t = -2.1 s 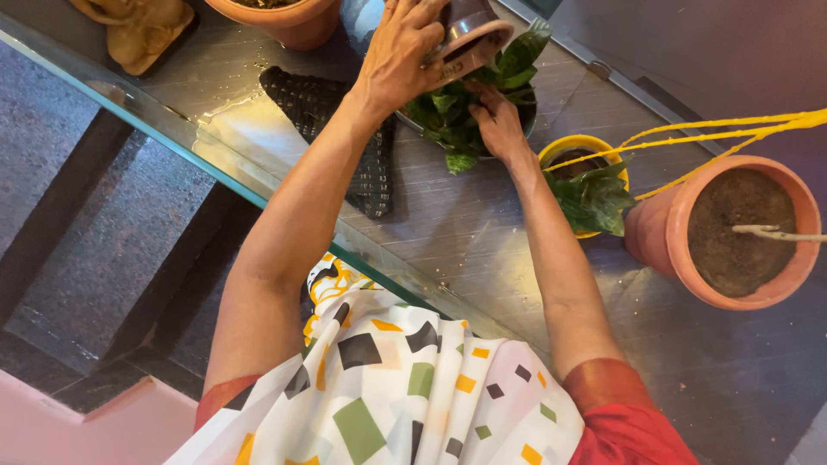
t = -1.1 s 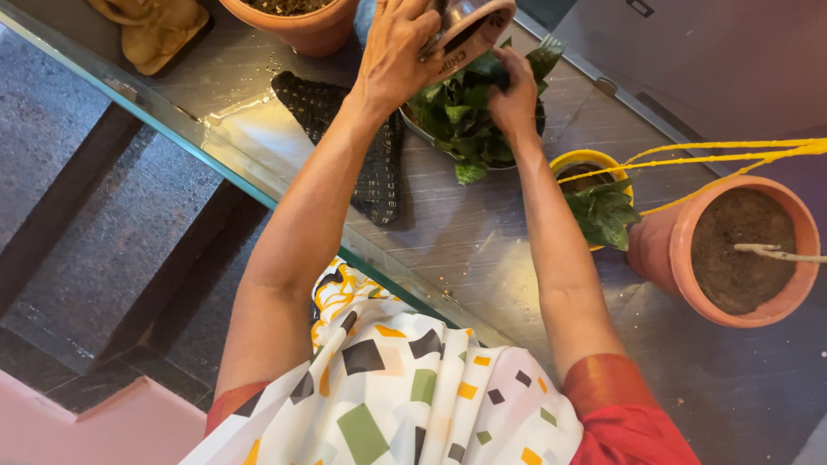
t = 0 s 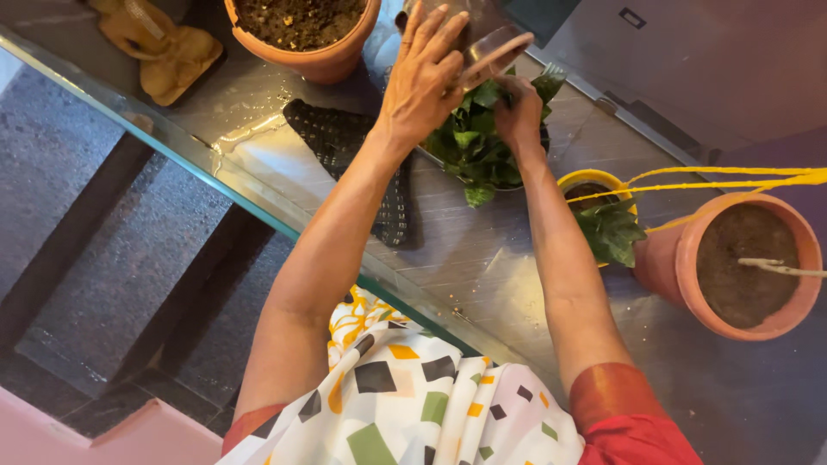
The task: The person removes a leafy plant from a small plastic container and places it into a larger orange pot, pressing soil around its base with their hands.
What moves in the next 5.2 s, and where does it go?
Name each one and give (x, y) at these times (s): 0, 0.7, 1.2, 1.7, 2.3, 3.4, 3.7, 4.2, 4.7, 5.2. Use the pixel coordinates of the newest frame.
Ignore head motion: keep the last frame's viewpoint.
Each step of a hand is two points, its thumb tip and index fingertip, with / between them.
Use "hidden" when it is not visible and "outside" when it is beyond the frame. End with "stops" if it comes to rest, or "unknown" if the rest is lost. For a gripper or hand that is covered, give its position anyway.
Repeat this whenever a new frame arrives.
small brown plastic pot: (473, 32) (444, 30) (437, 23) (454, 28) (456, 34) (498, 43) (500, 49) (508, 59) (509, 65) (516, 67)
left hand: (456, 82)/(452, 66) (433, 69)/(419, 54) (432, 74)/(422, 58) (439, 78)/(431, 63) (441, 81)/(440, 63) (463, 80)/(459, 64) (466, 85)/(463, 73) (469, 100)/(468, 88) (471, 101)/(466, 91) (476, 103)/(475, 94)
right hand: (503, 97)/(497, 75) (491, 91)/(480, 58) (479, 94)/(470, 74) (465, 108)/(462, 86) (465, 110)/(460, 85) (466, 126)/(481, 97) (464, 130)/(478, 101) (479, 124)/(492, 97) (542, 123)/(551, 94) (505, 133)/(510, 102)

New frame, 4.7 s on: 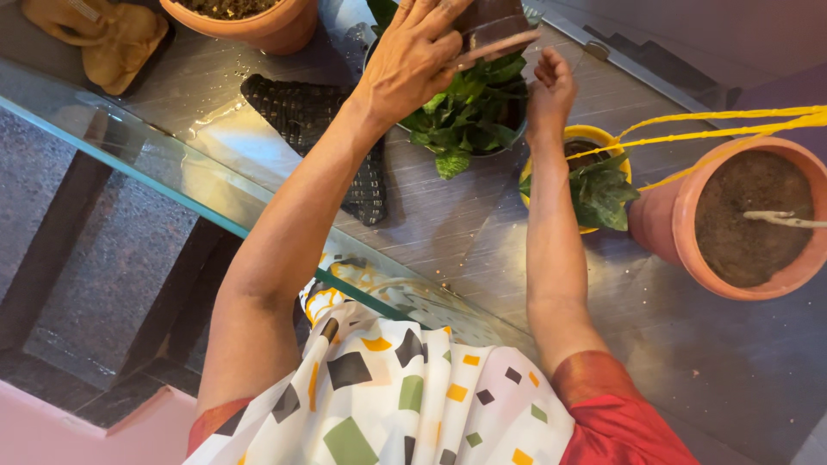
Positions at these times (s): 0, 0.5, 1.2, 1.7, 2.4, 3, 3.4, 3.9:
small brown plastic pot: (485, 23) (492, 24) (492, 8) outside outside outside outside outside
left hand: (447, 67)/(440, 56) (453, 69)/(450, 59) (450, 49)/(442, 34) (493, 25)/(485, 1) (485, 13)/outside (453, 21)/(440, 2) (454, 19)/(424, 6) (436, 22)/(431, 3)
right hand: (533, 84)/(540, 51) (494, 98)/(497, 64) (495, 88)/(506, 52) (483, 86)/(499, 48) (482, 87)/(504, 40) (491, 72)/(523, 20) (494, 61)/(489, 20) (482, 59)/(468, 35)

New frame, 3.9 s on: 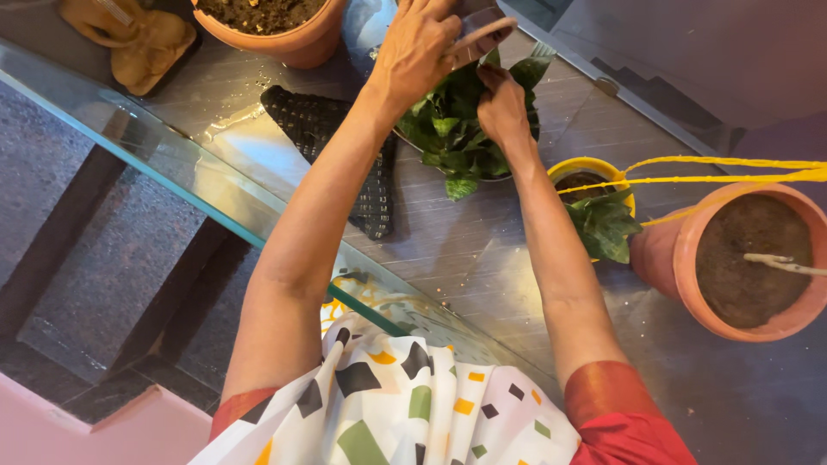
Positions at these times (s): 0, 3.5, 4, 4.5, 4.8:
small brown plastic pot: (470, 23) (322, 38) (321, 34) (336, 44) (343, 58)
left hand: (452, 55)/(449, 37) (371, 19)/(366, 14) (377, 27)/(364, 16) (385, 24)/(380, 16) (396, 35)/(379, 44)
right hand: (492, 91)/(480, 67) (391, 102)/(386, 72) (401, 92)/(390, 79) (408, 90)/(395, 89) (417, 95)/(398, 83)

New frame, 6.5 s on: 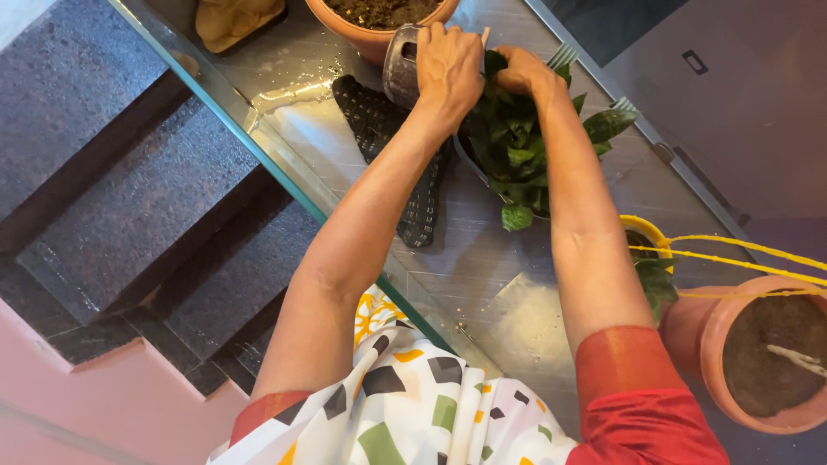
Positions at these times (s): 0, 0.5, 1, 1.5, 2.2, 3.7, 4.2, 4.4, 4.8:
small brown plastic pot: (424, 67) (423, 67) (443, 63) (466, 47) (493, 50) (511, 46) (541, 43) (558, 49) (587, 65)
left hand: (468, 64)/(470, 53) (475, 68)/(468, 52) (483, 70)/(491, 57) (492, 66)/(518, 52) (495, 83)/(496, 77) (504, 72)/(512, 41) (524, 47)/(572, 30) (549, 57)/(588, 41) (550, 95)/(561, 76)
right hand: (502, 86)/(495, 52) (494, 81)/(484, 50) (498, 94)/(498, 79) (507, 104)/(497, 83) (501, 113)/(496, 87) (548, 109)/(562, 87) (547, 123)/(558, 93) (547, 123)/(557, 94) (544, 121)/(551, 93)

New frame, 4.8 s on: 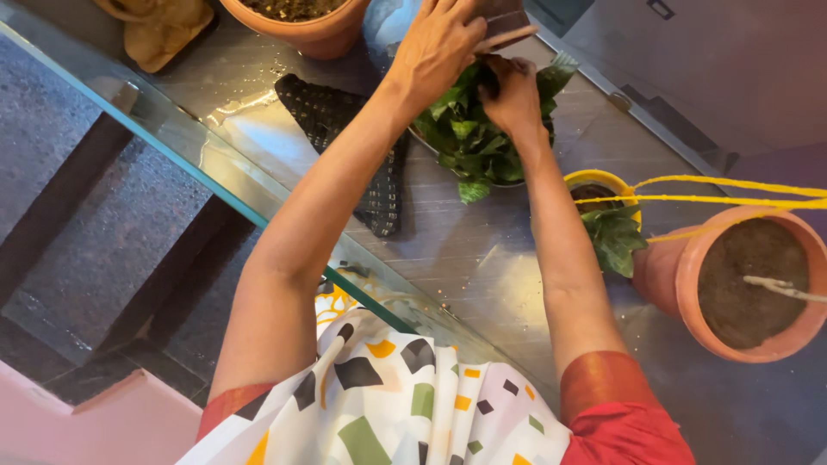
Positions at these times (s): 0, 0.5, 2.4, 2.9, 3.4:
small brown plastic pot: (496, 19) (521, 24) hidden hidden (460, 69)
left hand: (470, 56)/(473, 35) (515, 31)/(514, 26) unknown
right hand: (481, 86)/(481, 57) (475, 84)/(479, 64) (512, 108)/(495, 95) (497, 117)/(481, 78) (490, 123)/(481, 86)

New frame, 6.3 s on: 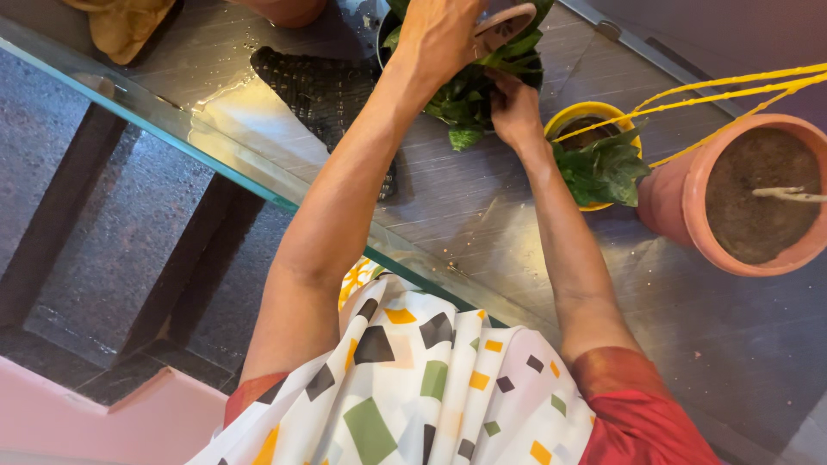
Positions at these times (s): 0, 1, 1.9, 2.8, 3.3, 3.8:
small brown plastic pot: (491, 22) (539, 20) (563, 31) (566, 28) (567, 26) (574, 28)
left hand: (486, 41)/(475, 10) (504, 31)/(522, 23) (555, 82)/(541, 40) unknown
right hand: (500, 92)/(490, 67) (497, 108)/(490, 67) (492, 101)/(490, 78) (505, 92)/(513, 60) (500, 90)/(527, 53) (496, 99)/(509, 64)

